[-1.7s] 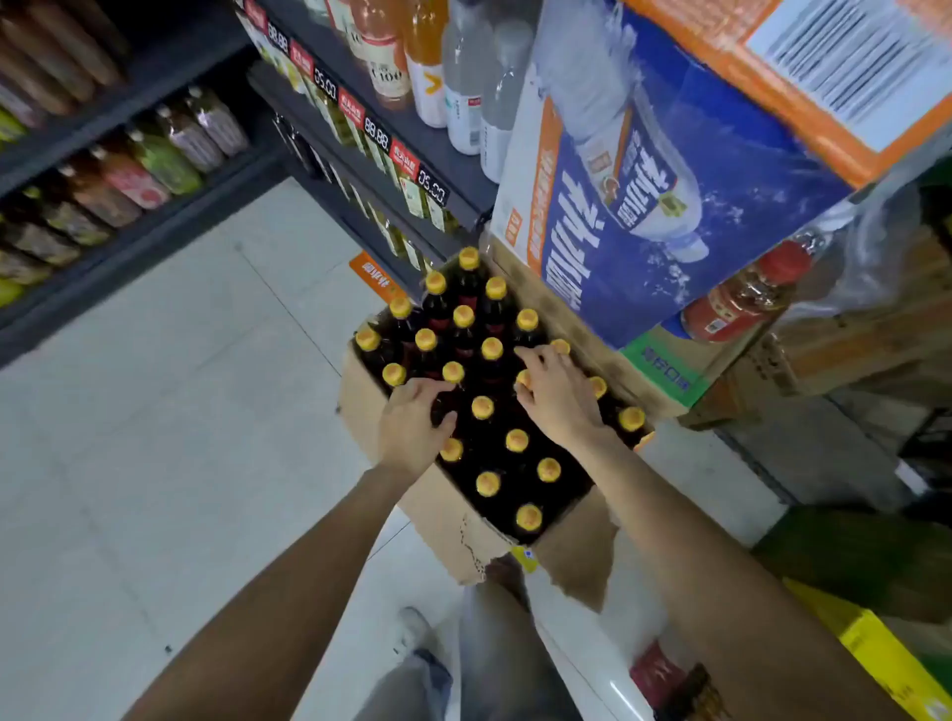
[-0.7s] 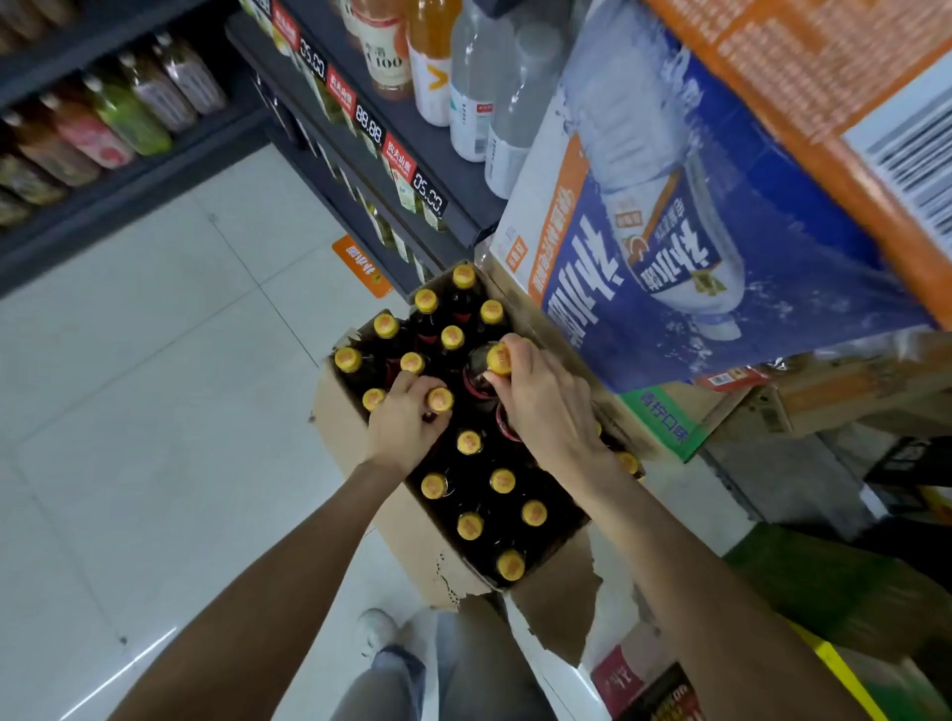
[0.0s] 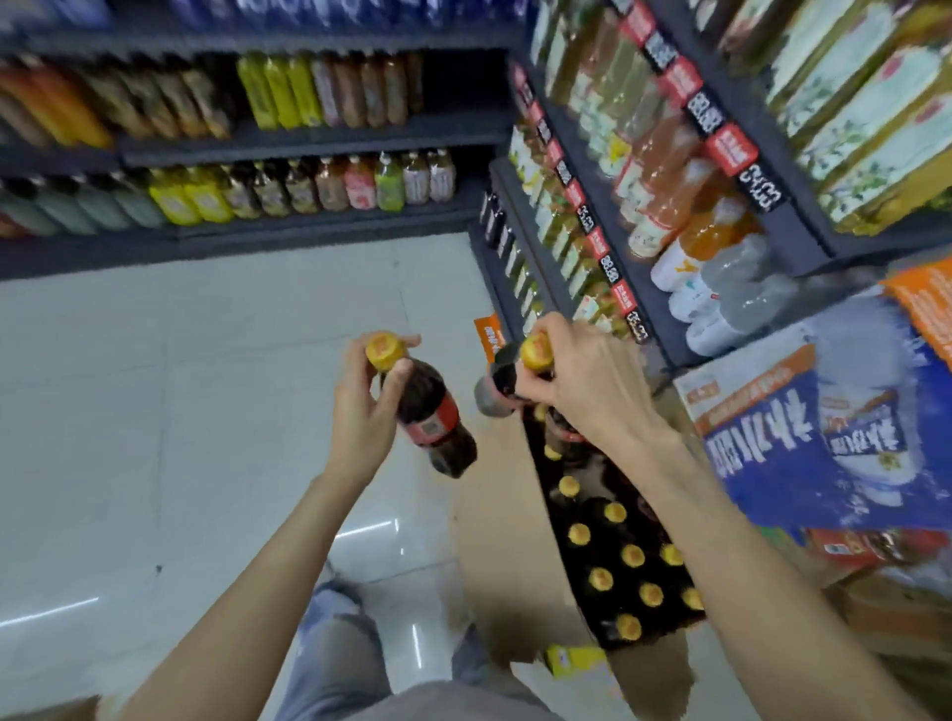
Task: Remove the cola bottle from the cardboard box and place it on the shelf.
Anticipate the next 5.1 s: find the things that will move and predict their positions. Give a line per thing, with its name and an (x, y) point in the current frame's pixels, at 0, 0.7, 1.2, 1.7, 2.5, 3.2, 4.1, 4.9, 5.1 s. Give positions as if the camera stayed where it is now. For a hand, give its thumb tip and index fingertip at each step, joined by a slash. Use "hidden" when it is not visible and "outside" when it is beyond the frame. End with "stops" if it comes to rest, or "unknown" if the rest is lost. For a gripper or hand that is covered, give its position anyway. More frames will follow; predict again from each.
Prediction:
cola bottle with yellow cap: (427, 409) outside outside outside outside outside outside stops
cola bottle with yellow cap: (509, 379) outside outside outside outside outside outside outside outside
cola bottle with yellow cap: (562, 424) outside outside outside outside outside outside outside outside
left hand: (404, 356)/(404, 344) outside outside outside outside outside outside outside outside
right hand: (521, 362)/(545, 335) outside outside outside outside outside outside outside outside

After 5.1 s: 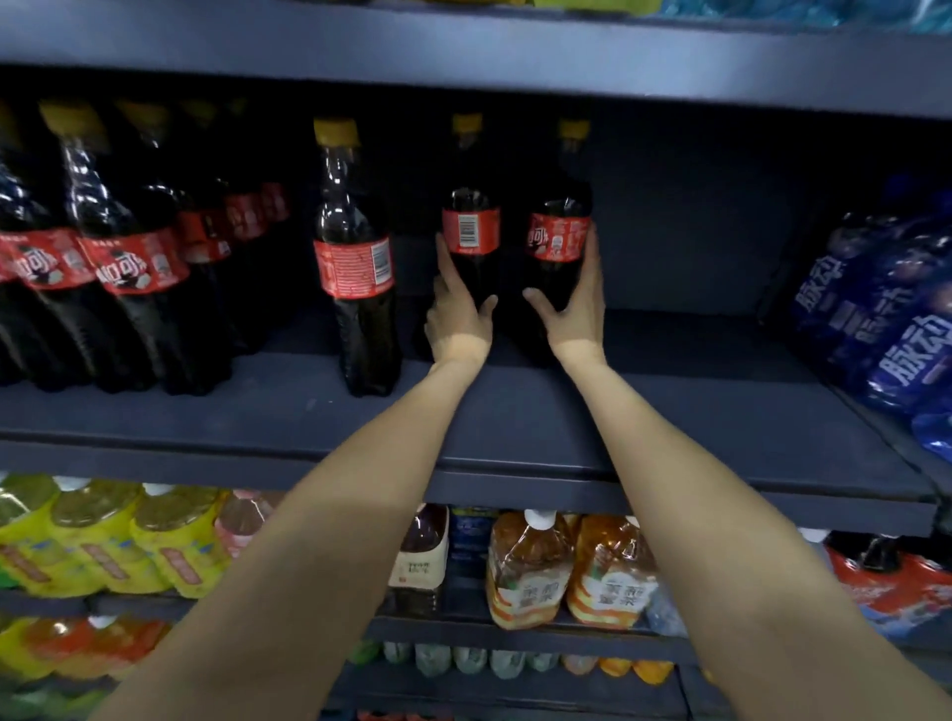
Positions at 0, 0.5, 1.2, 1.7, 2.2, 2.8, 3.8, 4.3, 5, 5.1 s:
left hand: (488, 297)/(435, 237) (494, 296)/(431, 267) (881, 707)/(908, 681) unknown
right hand: (526, 288)/(589, 232) (540, 324)/(588, 254) outside unknown

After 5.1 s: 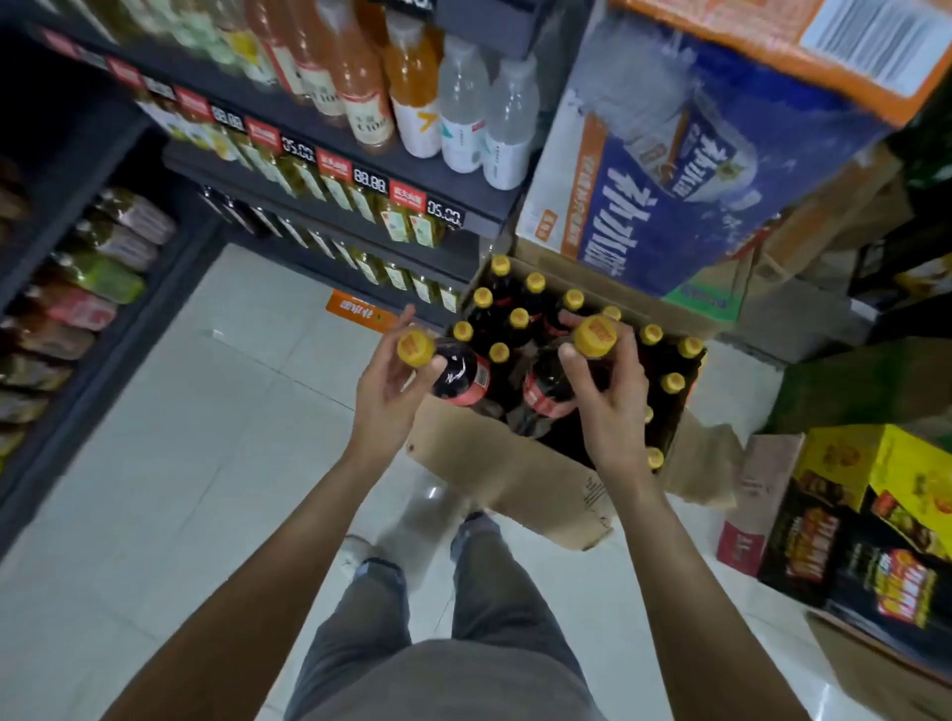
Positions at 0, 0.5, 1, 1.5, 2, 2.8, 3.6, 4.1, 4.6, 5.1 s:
cola bottle with yellow cap: (455, 375) outside outside hidden hidden hidden hidden hidden hidden hidden
cola bottle with yellow cap: (555, 381) (78, 525) outside hidden hidden hidden hidden hidden hidden hidden
left hand: (448, 358)/(435, 330) outside outside unknown
right hand: (562, 345)/(569, 324) (7, 453)/(71, 438) outside unknown

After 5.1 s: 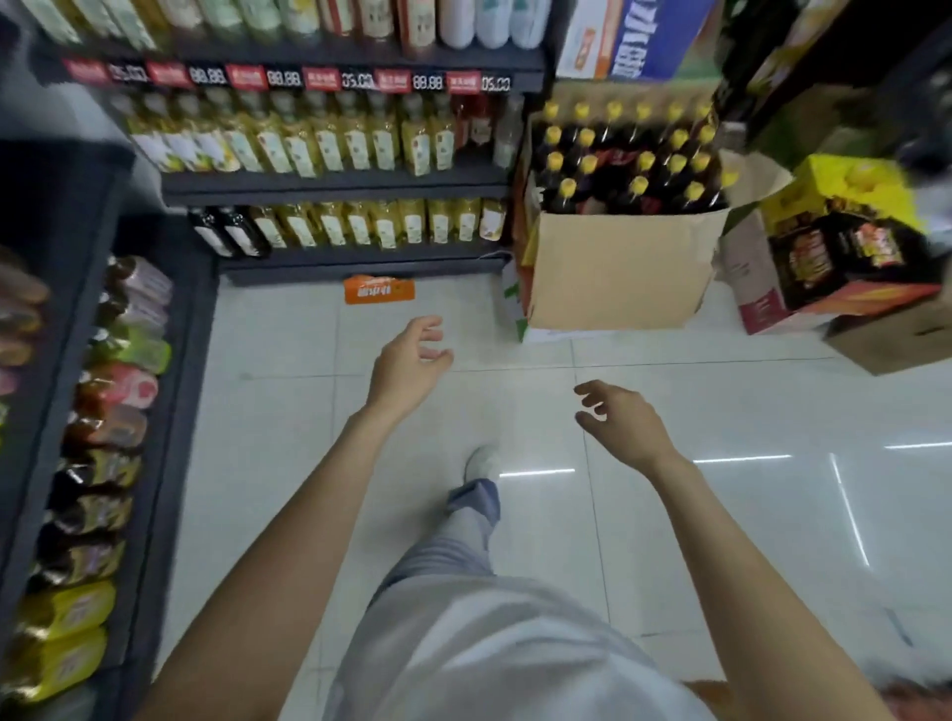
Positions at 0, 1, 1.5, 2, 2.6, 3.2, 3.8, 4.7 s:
cola bottle with yellow cap: (564, 198) (584, 171) (591, 159) (608, 34) outside hidden hidden hidden
cola bottle with yellow cap: (631, 196) (639, 174) (666, 109) outside (288, 508) hidden hidden hidden
left hand: (450, 351)/(441, 321) (580, 209)/(552, 196) (590, 195)/(562, 186) (569, 74)/(517, 92) outside unknown
right hand: (578, 410)/(577, 388) (621, 218)/(623, 192) (636, 160)/(645, 134) (648, 37)/(635, 10) (281, 507)/(232, 458) unknown

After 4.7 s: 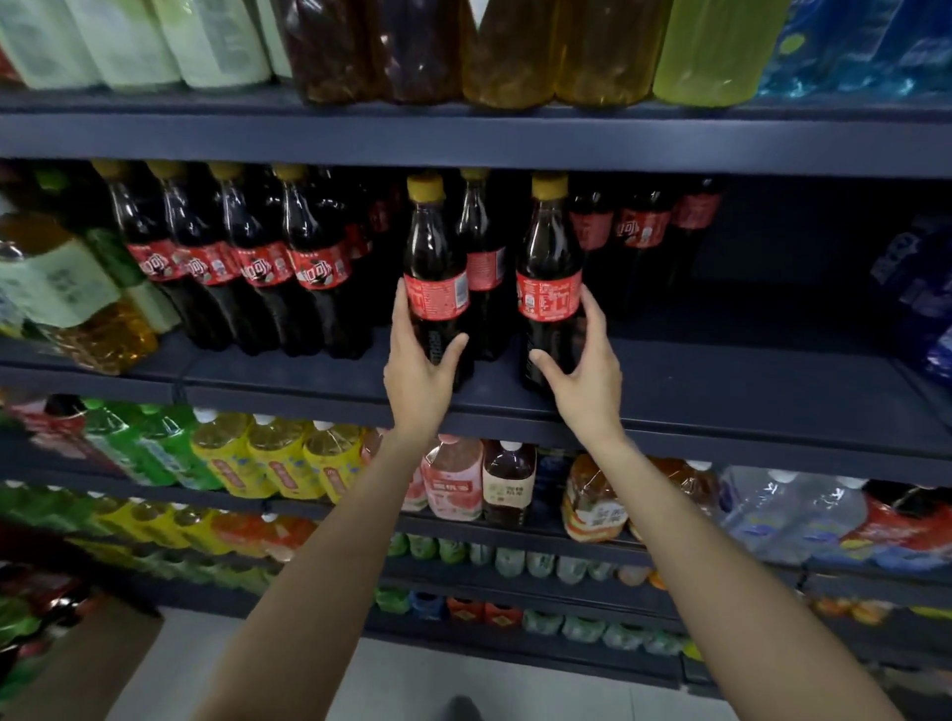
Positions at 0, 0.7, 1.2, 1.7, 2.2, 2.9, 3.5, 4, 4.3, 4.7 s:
cola bottle with yellow cap: (482, 268) (482, 268) (482, 268) (499, 233) (507, 229) stops
cola bottle with yellow cap: (437, 285) (460, 207) stops
cola bottle with yellow cap: (549, 285) (548, 263) (585, 261) (600, 258) (615, 262) stops
left hand: (465, 330)/(397, 281) (464, 251)/(428, 208) (432, 238)/(431, 225) (508, 285)/(473, 232) (533, 296)/(466, 256) (907, 698)/(917, 696) outside unknown
right hand: (531, 352)/(584, 285) (524, 320)/(586, 259) (558, 316)/(621, 264) (576, 315)/(638, 256) (603, 355)/(665, 295) outside unknown

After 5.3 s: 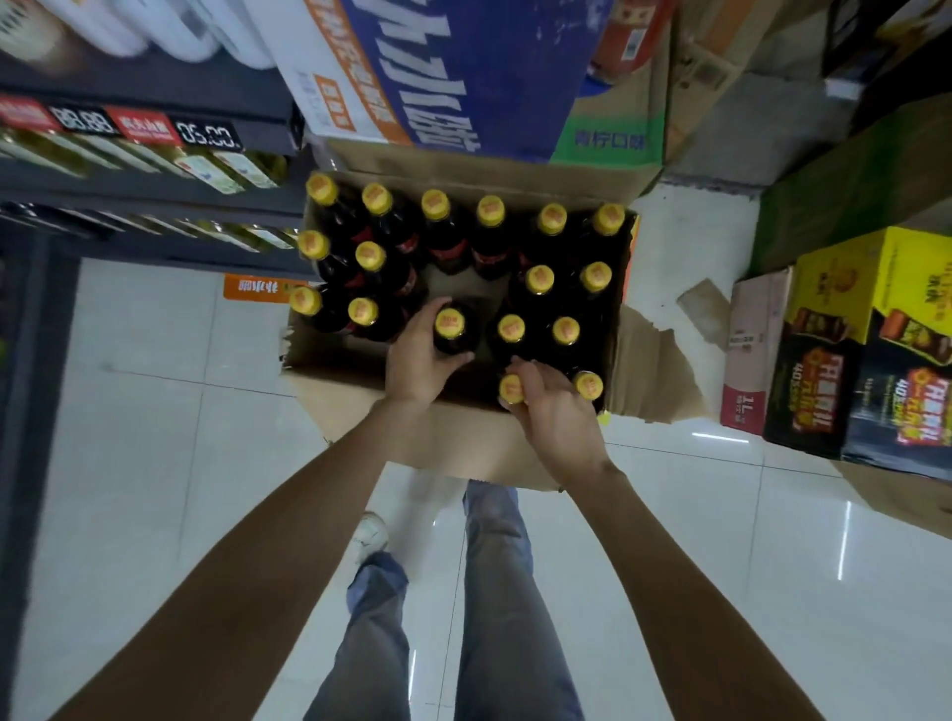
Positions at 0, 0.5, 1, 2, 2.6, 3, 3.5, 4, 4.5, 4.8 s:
cola bottle with yellow cap: (454, 329) (113, 500) outside hidden hidden hidden hidden hidden hidden hidden
cola bottle with yellow cap: (512, 389) (233, 530) outside hidden hidden hidden hidden hidden hidden hidden
left hand: (470, 356)/(444, 301) (208, 500)/(136, 423) outside unknown
right hand: (507, 410)/(514, 377) (246, 439)/(260, 390) outside unknown

